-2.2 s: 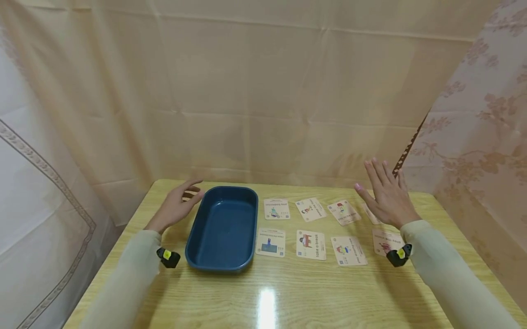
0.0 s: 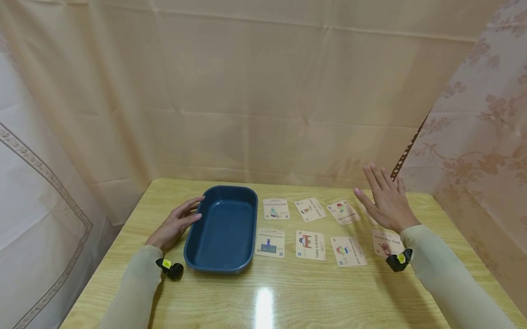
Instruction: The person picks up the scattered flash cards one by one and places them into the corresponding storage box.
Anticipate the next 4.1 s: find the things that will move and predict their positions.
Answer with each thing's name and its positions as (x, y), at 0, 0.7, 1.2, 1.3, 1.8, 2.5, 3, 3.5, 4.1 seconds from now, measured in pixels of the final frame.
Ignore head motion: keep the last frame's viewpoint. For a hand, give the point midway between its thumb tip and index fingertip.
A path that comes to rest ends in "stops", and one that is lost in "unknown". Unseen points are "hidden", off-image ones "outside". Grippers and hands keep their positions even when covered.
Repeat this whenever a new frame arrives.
right hand: (361, 179) (359, 198) (364, 213) (367, 217) (388, 231) (392, 242) (394, 245) (396, 246) (402, 241)

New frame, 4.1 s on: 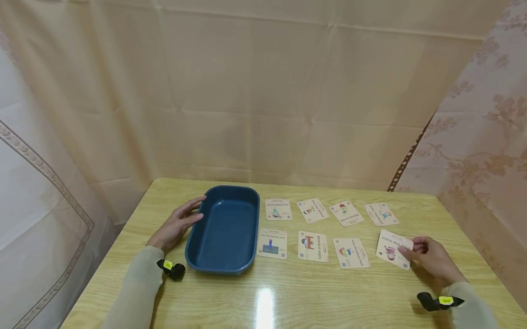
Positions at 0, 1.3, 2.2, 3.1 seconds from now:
flash card with pink cartoon figure: (394, 249) (391, 249) (391, 240) (348, 207)
right hand: (406, 243) (406, 245) (409, 238) (365, 208)

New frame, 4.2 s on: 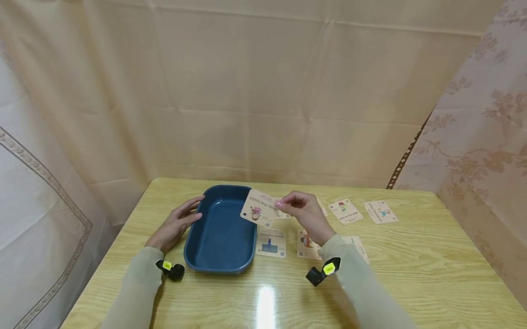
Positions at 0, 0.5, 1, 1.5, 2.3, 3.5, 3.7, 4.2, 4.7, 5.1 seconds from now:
flash card with pink cartoon figure: (260, 209) (246, 210) (241, 215) (241, 221) (229, 235) stops
right hand: (277, 204) (263, 205) (257, 209) (254, 216) (253, 219) (281, 228) (288, 229) (306, 233) (324, 233) (336, 235)

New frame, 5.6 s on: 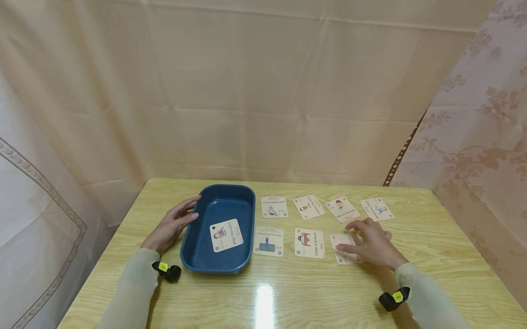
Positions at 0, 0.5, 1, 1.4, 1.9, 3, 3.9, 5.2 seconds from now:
flash card with child skipping rope: (348, 249) (348, 249) (348, 249) (348, 249) (348, 249) (351, 246) (353, 248) (348, 238)
right hand: (342, 238) (349, 244) (351, 247) (350, 247) (350, 247) (357, 242) (368, 239) (365, 234)

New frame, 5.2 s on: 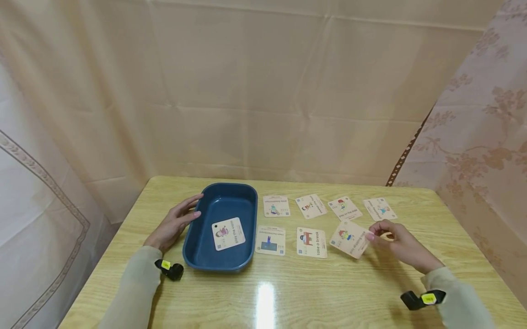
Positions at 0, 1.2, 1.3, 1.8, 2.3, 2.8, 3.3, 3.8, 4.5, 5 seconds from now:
flash card with child skipping rope: (351, 239) (315, 222) (312, 221) (286, 216) (259, 215) (246, 217) (242, 224) (239, 231) (231, 245) (231, 245)
right hand: (367, 234) (333, 222) (328, 221) (302, 216) (276, 215) (263, 217) (258, 222) (253, 227) stops

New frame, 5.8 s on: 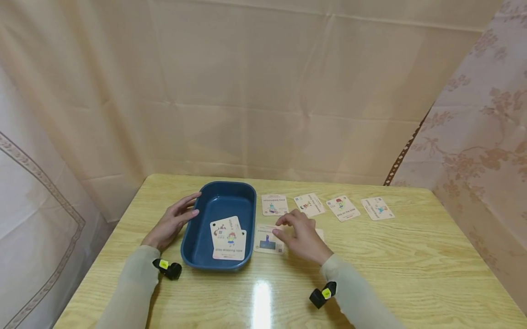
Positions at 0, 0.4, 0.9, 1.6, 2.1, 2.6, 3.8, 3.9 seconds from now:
right hand: (275, 230) (289, 232) (302, 238) (310, 239) (313, 241) (314, 242) (320, 237) (320, 236)

